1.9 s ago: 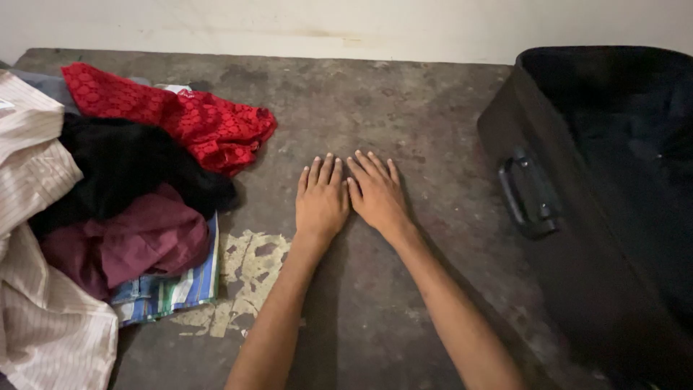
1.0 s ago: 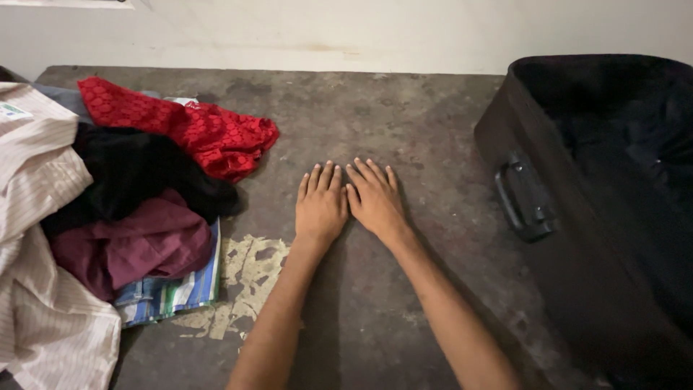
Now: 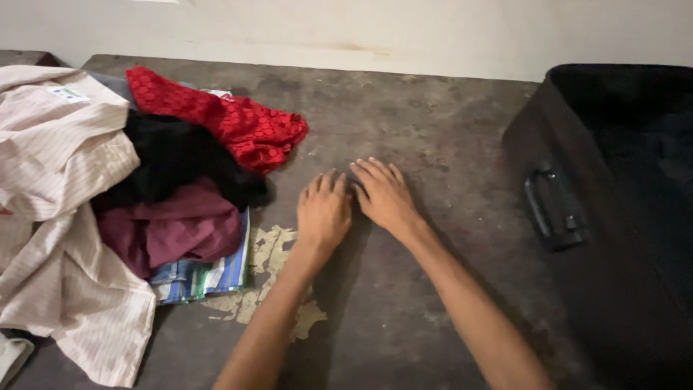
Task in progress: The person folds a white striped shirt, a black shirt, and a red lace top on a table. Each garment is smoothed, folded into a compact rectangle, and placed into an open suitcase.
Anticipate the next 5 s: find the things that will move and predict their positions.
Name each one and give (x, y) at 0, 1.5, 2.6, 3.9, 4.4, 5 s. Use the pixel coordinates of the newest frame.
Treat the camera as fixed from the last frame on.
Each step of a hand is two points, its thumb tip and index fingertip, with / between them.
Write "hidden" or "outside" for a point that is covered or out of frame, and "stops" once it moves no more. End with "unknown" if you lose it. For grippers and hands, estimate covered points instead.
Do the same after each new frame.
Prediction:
white striped shirt: (56, 206) (188, 253) (457, 127) (337, 42) (364, 169) (355, 184)
left hand: (346, 198)/(341, 174) (352, 117)/(346, 87) (446, 90)/(410, 16) (169, 20)/(171, 11) (251, 149)/(235, 136) (300, 164)/(295, 154)
right hand: (357, 187)/(355, 164) (369, 95)/(354, 89) (519, 7)/(520, 1) unknown

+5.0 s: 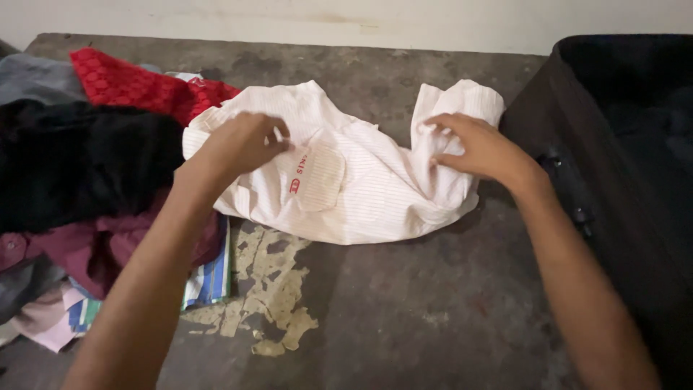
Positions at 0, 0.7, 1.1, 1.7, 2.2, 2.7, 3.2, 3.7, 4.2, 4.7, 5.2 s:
white striped shirt: (352, 173) (349, 125) (320, 48) (342, 222) (334, 215) (342, 215) (342, 217) (341, 225) (324, 217) (320, 194) (309, 231)
left hand: (288, 149)/(283, 138) (224, 30)/(212, 26) outside (254, 258)/(247, 251) (289, 196)/(288, 183) (266, 190)/(278, 145) (293, 226)/(312, 146) (216, 262)/(246, 211) (196, 145)/(187, 128) (192, 23)/(173, 12) (219, 172)/(229, 161)
right hand: (437, 167)/(424, 134) (474, 66)/(485, 52) unknown

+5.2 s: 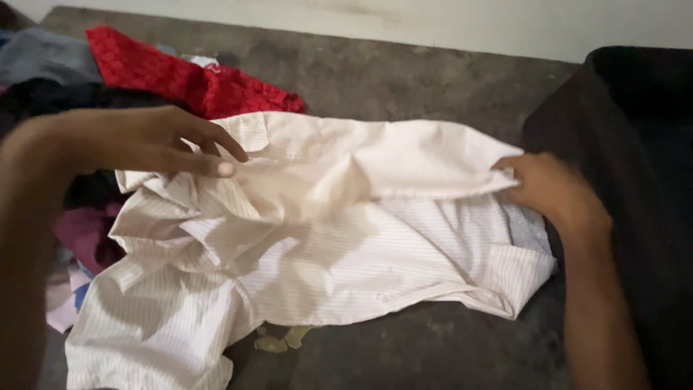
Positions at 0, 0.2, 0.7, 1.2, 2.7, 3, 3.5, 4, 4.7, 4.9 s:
white striped shirt: (314, 227) (321, 230) (315, 218) (326, 191) (315, 216) (313, 213) (308, 213) (311, 210) (308, 209) (314, 210)
left hand: (227, 165)/(237, 153) (240, 105)/(233, 103) (227, 102)/(212, 81) (178, 108)/(171, 88) (236, 128)/(226, 89) (239, 169)/(238, 126) (214, 138)/(217, 110) (178, 33)/outside (191, 41)/outside (212, 54)/outside
right hand: (498, 190)/(496, 158) (485, 182)/(488, 157) (480, 147)/(492, 131) (581, 109)/(604, 92) (426, 154)/(444, 111) (425, 174)/(423, 148) (478, 190)/(470, 170) (439, 130)/(458, 103) (348, 135)/(357, 76) (225, 161)/(259, 82)

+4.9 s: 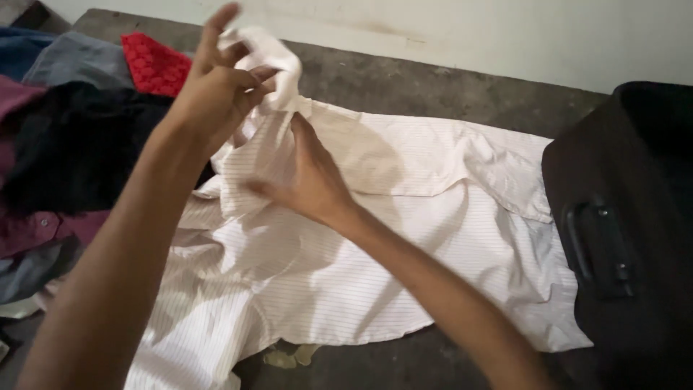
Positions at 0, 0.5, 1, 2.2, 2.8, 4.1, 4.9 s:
white striped shirt: (336, 238) (331, 231) (315, 234) (317, 240) (319, 232) (329, 219) (327, 202)
left hand: (253, 84)/(228, 15) (222, 147)/(191, 126) (128, 84)/(90, 36) (139, 163)/(113, 92) (309, 255)/(312, 232) (329, 292)/(365, 253) (247, 234)/(252, 219)
right hand: (256, 186)/(295, 112) (317, 69)/(293, 68) (259, 112)/(248, 107) (253, 251)/(233, 199) (320, 311)/(313, 228) (507, 313)/(513, 272) (615, 233)/(604, 218)

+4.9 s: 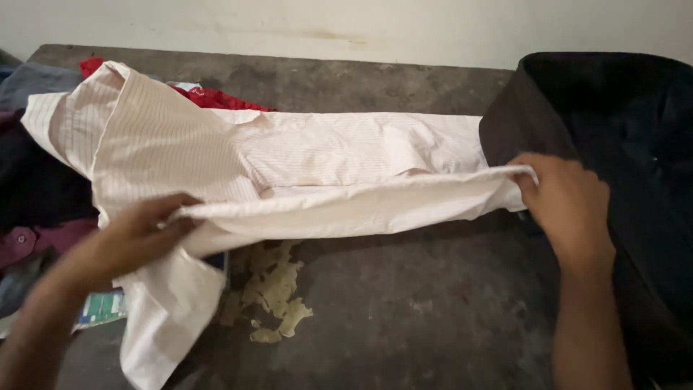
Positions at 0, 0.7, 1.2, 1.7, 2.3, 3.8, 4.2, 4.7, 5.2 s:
white striped shirt: (271, 184) (267, 171) (249, 167) (253, 171) (263, 165) (260, 166) (245, 174) (250, 179) (248, 181)
left hand: (199, 225)/(205, 212) (229, 143)/(225, 121) (190, 204)/(191, 147) (184, 136)/(149, 98) (138, 93)/(113, 85) (127, 180)/(60, 152) (82, 194)/outside (153, 128)/(134, 91) (205, 138)/(184, 122)
right hand: (522, 177)/(512, 167) (384, 161)/(383, 144) (328, 165)/(324, 138) (186, 92)/(184, 69) (179, 153)/(174, 138) (162, 146)/(170, 95) (132, 139)/(145, 85) (201, 184)/(198, 151) (206, 181)/(207, 147)

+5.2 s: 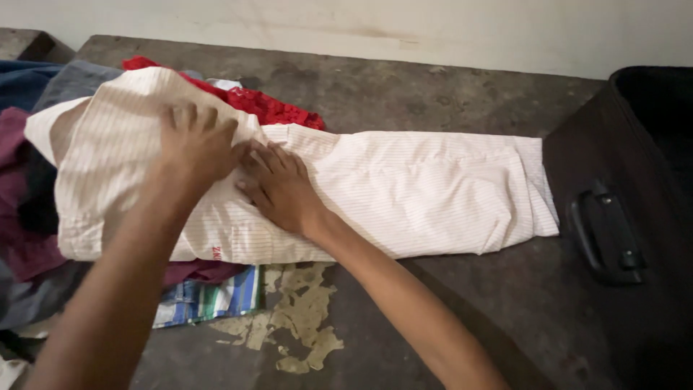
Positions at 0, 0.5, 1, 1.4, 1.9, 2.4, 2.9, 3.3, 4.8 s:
white striped shirt: (287, 190) (290, 190) (299, 193) (313, 192) (309, 193) (302, 196) (304, 191) (302, 195) (275, 192)
left hand: (244, 141)/(223, 121) (255, 157)/(239, 121) (450, 235)/(445, 187) (445, 229)/(455, 200) (419, 185)/(424, 171) (418, 197)/(422, 183) (427, 192)/(428, 181) (447, 233)/(443, 212) (354, 165)/(361, 157)
right hand: (245, 190)/(247, 152) (343, 195)/(350, 158) (459, 179)/(469, 149) (509, 182)/(527, 155) (502, 209)/(507, 183) (514, 218)/(518, 212) (485, 263)/(493, 259) (556, 185)/(551, 179) (403, 209)/(402, 199)

